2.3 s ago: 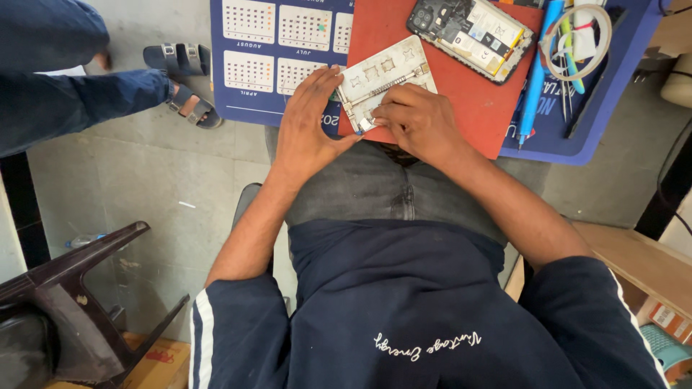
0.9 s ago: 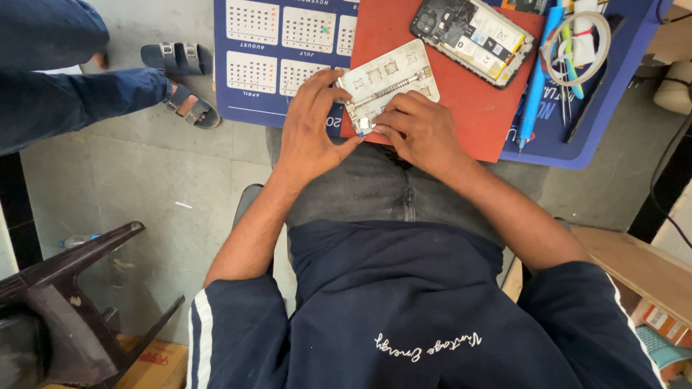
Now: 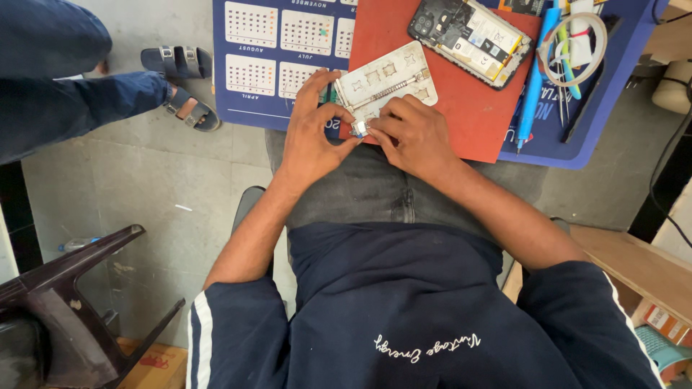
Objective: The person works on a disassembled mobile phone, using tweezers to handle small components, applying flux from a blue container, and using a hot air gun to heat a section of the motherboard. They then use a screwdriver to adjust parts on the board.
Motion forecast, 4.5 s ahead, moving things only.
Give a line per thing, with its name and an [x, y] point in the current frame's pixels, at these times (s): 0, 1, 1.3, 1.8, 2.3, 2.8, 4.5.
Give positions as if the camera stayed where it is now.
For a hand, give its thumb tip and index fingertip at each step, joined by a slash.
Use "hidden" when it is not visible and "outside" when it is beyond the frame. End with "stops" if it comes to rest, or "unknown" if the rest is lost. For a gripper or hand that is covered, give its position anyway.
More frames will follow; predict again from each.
left hand: [358, 139]/[347, 123] [347, 123]/[346, 121] [347, 123]/[346, 122] [347, 124]/[345, 122] [349, 127]/[344, 123] [352, 130]/[344, 115] [357, 157]/[369, 116]
right hand: [373, 134]/[373, 126] [383, 135]/[377, 127] [383, 136]/[377, 124] [386, 133]/[377, 121] [383, 128]/[372, 119] [386, 123]/[384, 112] unknown

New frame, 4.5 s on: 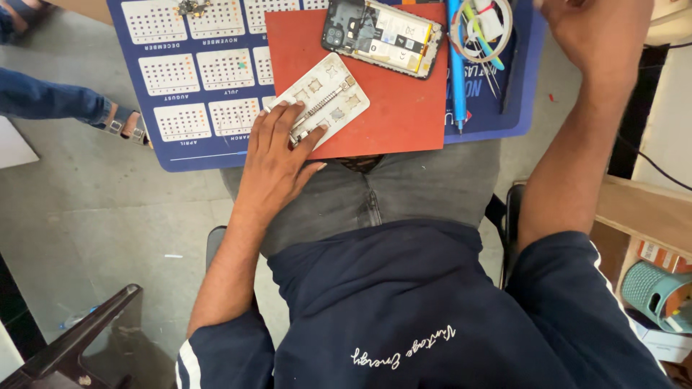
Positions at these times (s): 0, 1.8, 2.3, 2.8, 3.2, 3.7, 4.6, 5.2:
white metal circuit board holder: [319, 104] [286, 119] stops
metal tweezers: [487, 67] [504, 144] [504, 95] [377, 126] [359, 131] [354, 131] [383, 138] [403, 134]
blue flux container: hidden hidden [299, 29] [306, 93] [305, 99] [306, 100] [305, 105] [301, 100]

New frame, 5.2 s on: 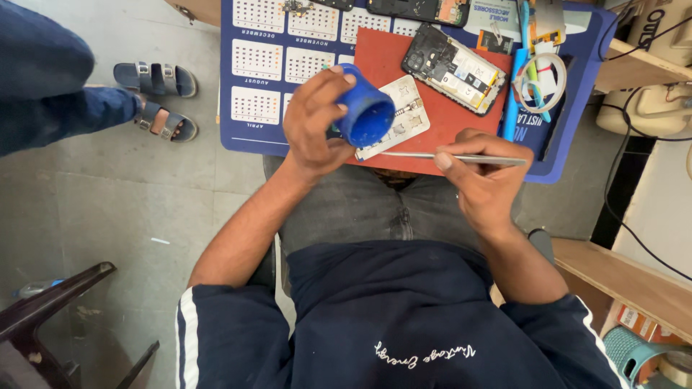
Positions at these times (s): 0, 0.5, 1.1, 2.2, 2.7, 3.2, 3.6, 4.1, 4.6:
metal tweezers: [453, 158] [407, 181] [398, 179] [398, 180] [395, 177] [393, 182] [394, 183] [395, 184] [439, 165]
blue flux container: [360, 109] [331, 76] [333, 77] [335, 79] [336, 81] [338, 81] [338, 81] [343, 88] [368, 106]
left hand: [371, 112]/[337, 102] [358, 84]/[306, 56] [360, 88]/[312, 58] [360, 89]/[313, 61] [361, 91]/[315, 61] [363, 93]/[317, 62] [363, 93]/[317, 63] [363, 98]/[323, 68] [363, 106]/[361, 105]
right hand: [439, 157]/[444, 154] [399, 175]/[407, 176] [392, 170]/[398, 176] [392, 173]/[401, 180] [394, 176]/[398, 179] [387, 173]/[394, 177] [387, 173]/[395, 178] [390, 174]/[397, 177] [427, 159]/[434, 153]

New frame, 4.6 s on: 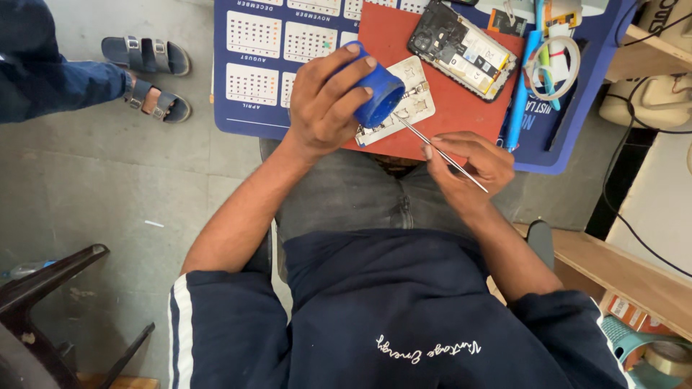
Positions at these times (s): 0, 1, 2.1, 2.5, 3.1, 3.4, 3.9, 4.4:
metal tweezers: [441, 153] [443, 142] [429, 117] [429, 116] [429, 116] [427, 119] stops
left hand: [365, 89]/[363, 87] [375, 93]/[368, 92] [365, 80]/[350, 73] stops
right hand: [429, 147]/[437, 140] [433, 138]/[433, 134] [412, 113]/[412, 114] [413, 115]/[413, 115] [414, 118]/[415, 115] [412, 119]/[412, 116] [413, 118]/[414, 117] [411, 123]/[412, 122]

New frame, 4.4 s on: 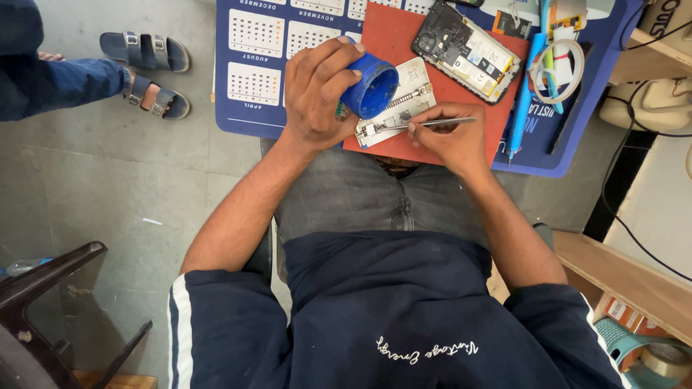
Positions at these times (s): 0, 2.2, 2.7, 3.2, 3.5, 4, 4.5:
metal tweezers: [426, 123] [460, 164] [461, 169] hidden hidden hidden hidden
blue flux container: [365, 84] hidden hidden hidden outside outside hidden
black hot air gun: hidden hidden hidden outside [342, 90] [377, 77] [347, 99]
right hand: [412, 124]/[413, 123] [449, 156]/[451, 151] [453, 164]/[452, 160] [522, 156]/[510, 149] [413, 160]/[427, 107] [377, 122]/[389, 73] [429, 127]/[431, 76]

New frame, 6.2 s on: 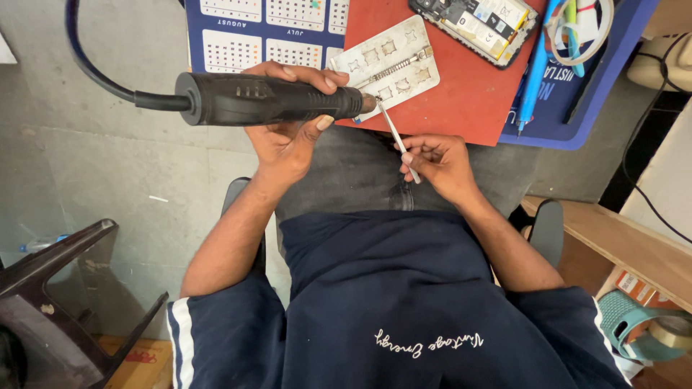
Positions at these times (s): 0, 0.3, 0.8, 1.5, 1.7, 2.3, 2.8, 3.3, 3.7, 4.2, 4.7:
metal tweezers: [399, 142] [400, 142] [407, 136] [516, 113] [519, 109] [507, 118] [502, 121] [502, 140] [497, 144] [496, 142] [501, 162]
right hand: [405, 155]/[399, 146] [406, 156]/[400, 147] [418, 154]/[410, 146] [528, 123]/[519, 115] [535, 115]/[519, 110] [515, 134]/[503, 104] [502, 143]/[498, 121] [503, 152]/[504, 130] [503, 154]/[498, 122] [496, 150]/[495, 132] [500, 165]/[497, 147]

